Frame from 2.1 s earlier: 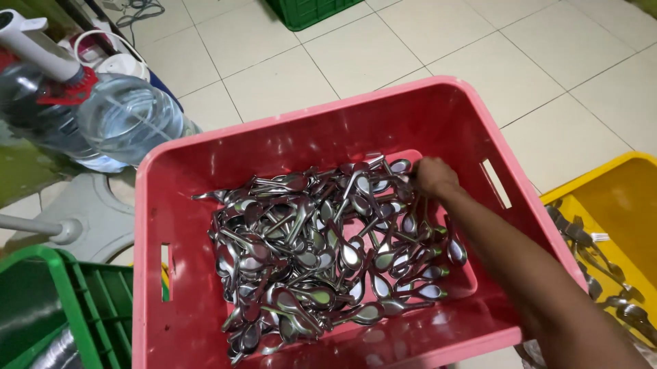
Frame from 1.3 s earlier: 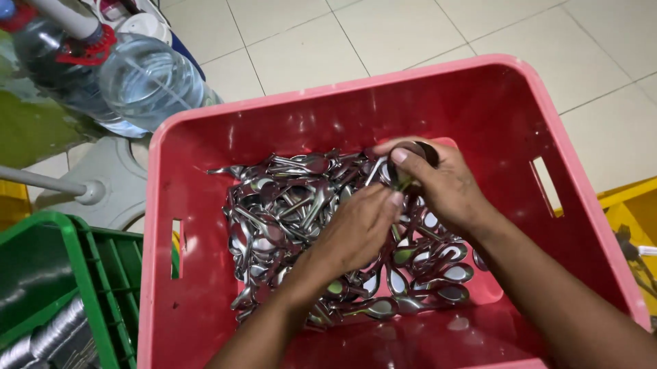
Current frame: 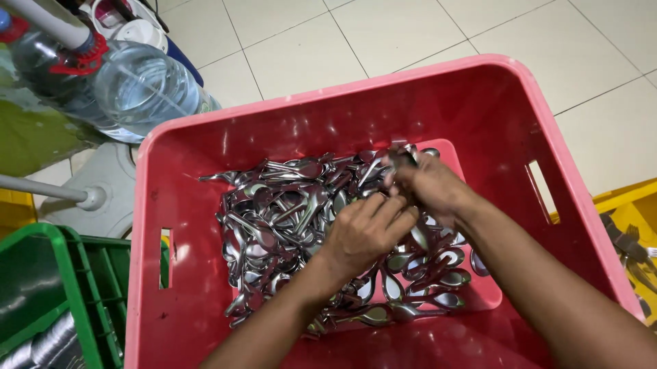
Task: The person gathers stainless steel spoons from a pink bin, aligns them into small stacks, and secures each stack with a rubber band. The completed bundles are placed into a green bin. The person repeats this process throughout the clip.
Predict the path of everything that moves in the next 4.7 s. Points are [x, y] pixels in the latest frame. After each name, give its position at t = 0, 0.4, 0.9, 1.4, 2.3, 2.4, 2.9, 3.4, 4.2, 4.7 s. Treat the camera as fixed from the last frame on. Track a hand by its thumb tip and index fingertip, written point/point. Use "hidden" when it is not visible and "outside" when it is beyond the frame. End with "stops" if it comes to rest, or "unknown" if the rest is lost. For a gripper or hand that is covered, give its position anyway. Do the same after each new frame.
stack of steel spoons: [407, 164] [430, 140] [428, 159] [484, 120] [337, 193] [334, 195] [371, 180] [378, 178] [353, 174] [346, 186]
left hand: [405, 206]/[403, 211] [362, 168]/[358, 160] [409, 178]/[411, 172] [392, 183]/[394, 170] [296, 174]/[289, 157] [302, 187]/[293, 170] [296, 194]/[308, 184] [322, 213]/[304, 201] [352, 220]/[335, 214] [341, 204]/[348, 200]
right hand: [392, 172]/[389, 169] [397, 144]/[406, 128] [415, 182]/[406, 164] [475, 128]/[467, 95] [327, 203]/[318, 167] [321, 206]/[312, 170] [358, 175]/[353, 153] [366, 162]/[362, 143] [346, 181]/[349, 158] [326, 193]/[333, 159]

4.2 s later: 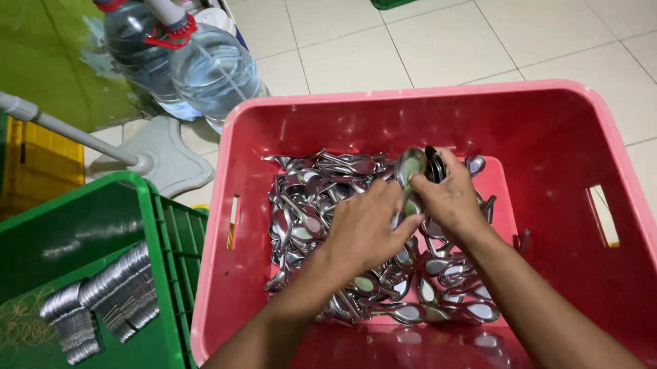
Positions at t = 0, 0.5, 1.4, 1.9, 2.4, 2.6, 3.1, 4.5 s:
stack of steel spoons: [419, 174] [413, 183] [452, 174] [451, 168] [449, 165] [454, 168] [417, 189] [446, 188]
left hand: [413, 216]/[395, 209] [404, 199]/[409, 198] [390, 179]/[386, 185] [375, 173]/[395, 183] [374, 161]/[392, 180] [375, 172]/[373, 209] [417, 206]/[393, 187] [318, 231]/[327, 214]
right hand: [409, 179]/[414, 159] [394, 186]/[405, 156] [436, 150]/[433, 152] [447, 153]/[444, 134] [450, 149]/[453, 139] [435, 162]/[446, 155] [402, 181]/[406, 157] [440, 157]/[445, 147]

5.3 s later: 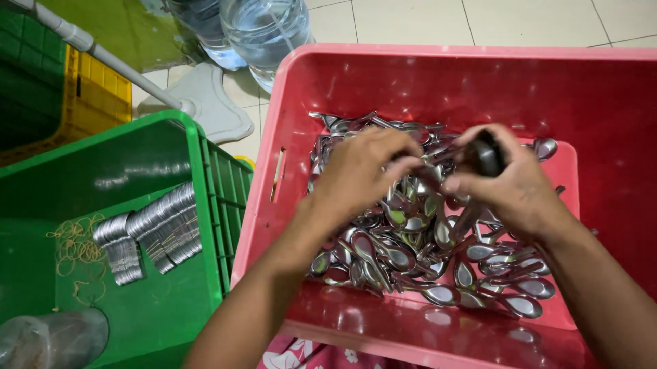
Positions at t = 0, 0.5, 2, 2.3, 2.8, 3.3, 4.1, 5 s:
stack of steel spoons: [478, 164] [501, 161] [455, 175] [455, 168] [456, 170] [491, 161] [466, 173] [471, 169]
left hand: [414, 161]/[412, 159] [368, 212]/[373, 209] [422, 163]/[423, 155] [442, 165]/[439, 149] [436, 159]/[430, 156] [417, 143]/[417, 147] [443, 135]/[453, 130] [362, 193]/[363, 189]
right hand: [448, 194]/[459, 149] [475, 155]/[481, 139] [426, 193]/[442, 157] [444, 161]/[450, 142] [443, 166]/[455, 145] [485, 147]/[475, 129] [462, 157]/[456, 151] [436, 186]/[448, 162]

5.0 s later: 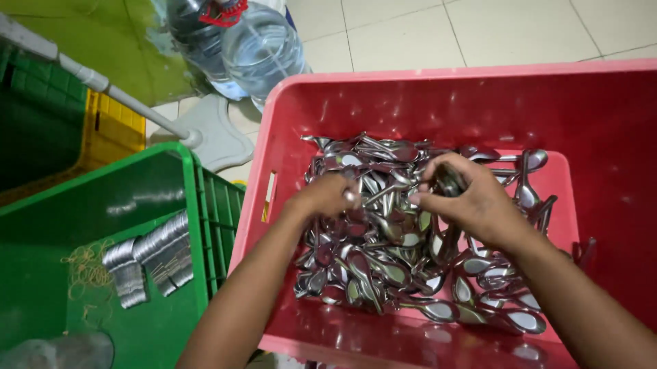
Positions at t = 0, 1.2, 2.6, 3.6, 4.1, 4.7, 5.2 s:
stack of steel spoons: [448, 184] [446, 192] [503, 159] [474, 171] [473, 172] [459, 177] [465, 167]
left hand: [352, 211]/[354, 208] [386, 176]/[383, 171] [351, 223]/[372, 217] [365, 216]/[352, 222] [353, 214]/[350, 206] [371, 148]/[371, 149] [391, 175]/[394, 172]
right hand: [415, 202]/[425, 179] [424, 202]/[430, 163] [499, 154]/[508, 111] [472, 178]/[474, 143] [454, 169]/[459, 150] [425, 183]/[446, 158] [440, 163]/[460, 137]

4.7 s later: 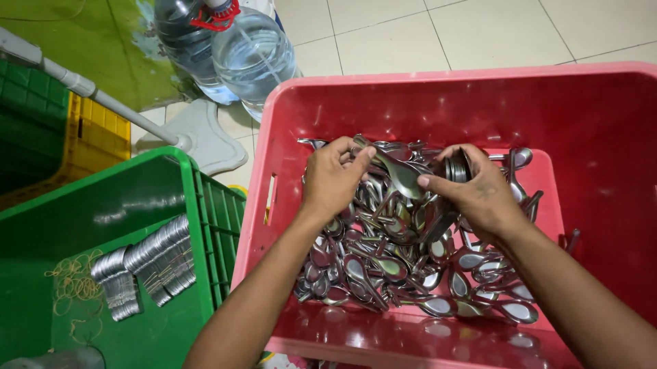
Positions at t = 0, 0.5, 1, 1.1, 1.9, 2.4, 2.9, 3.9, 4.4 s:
stack of steel spoons: [452, 179] [457, 170] [452, 179] [448, 179] [450, 185] [435, 178] [485, 184] [389, 241] [348, 287]
left hand: [368, 154]/[368, 155] [387, 179]/[390, 176] [423, 207]/[423, 206] [426, 210]/[426, 211] [430, 210]/[414, 229] [439, 224]/[430, 242] [356, 268]/[355, 240] [362, 285]/[353, 302] [316, 302]/[345, 308]
right hand: [420, 185]/[439, 162] [434, 167]/[452, 142] [439, 162]/[447, 134] [445, 161]/[451, 137] [433, 152]/[440, 136] [421, 167]/[429, 141] [492, 141]/[499, 118] [396, 225]/[407, 193] [346, 224]/[331, 210]

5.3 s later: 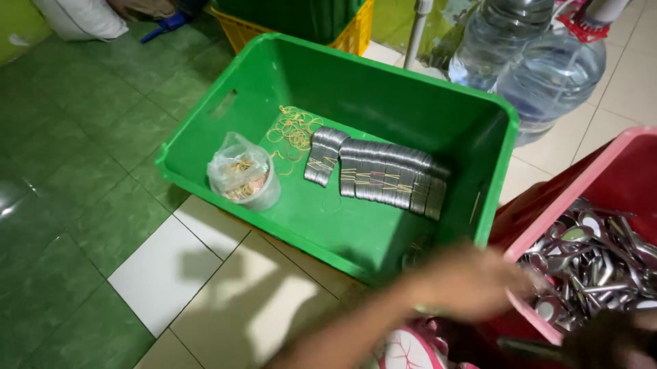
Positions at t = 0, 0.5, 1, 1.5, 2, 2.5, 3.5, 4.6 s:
left hand: [509, 277]/[517, 288] [333, 184]/[332, 188] [358, 172]/[350, 169] outside outside outside outside outside

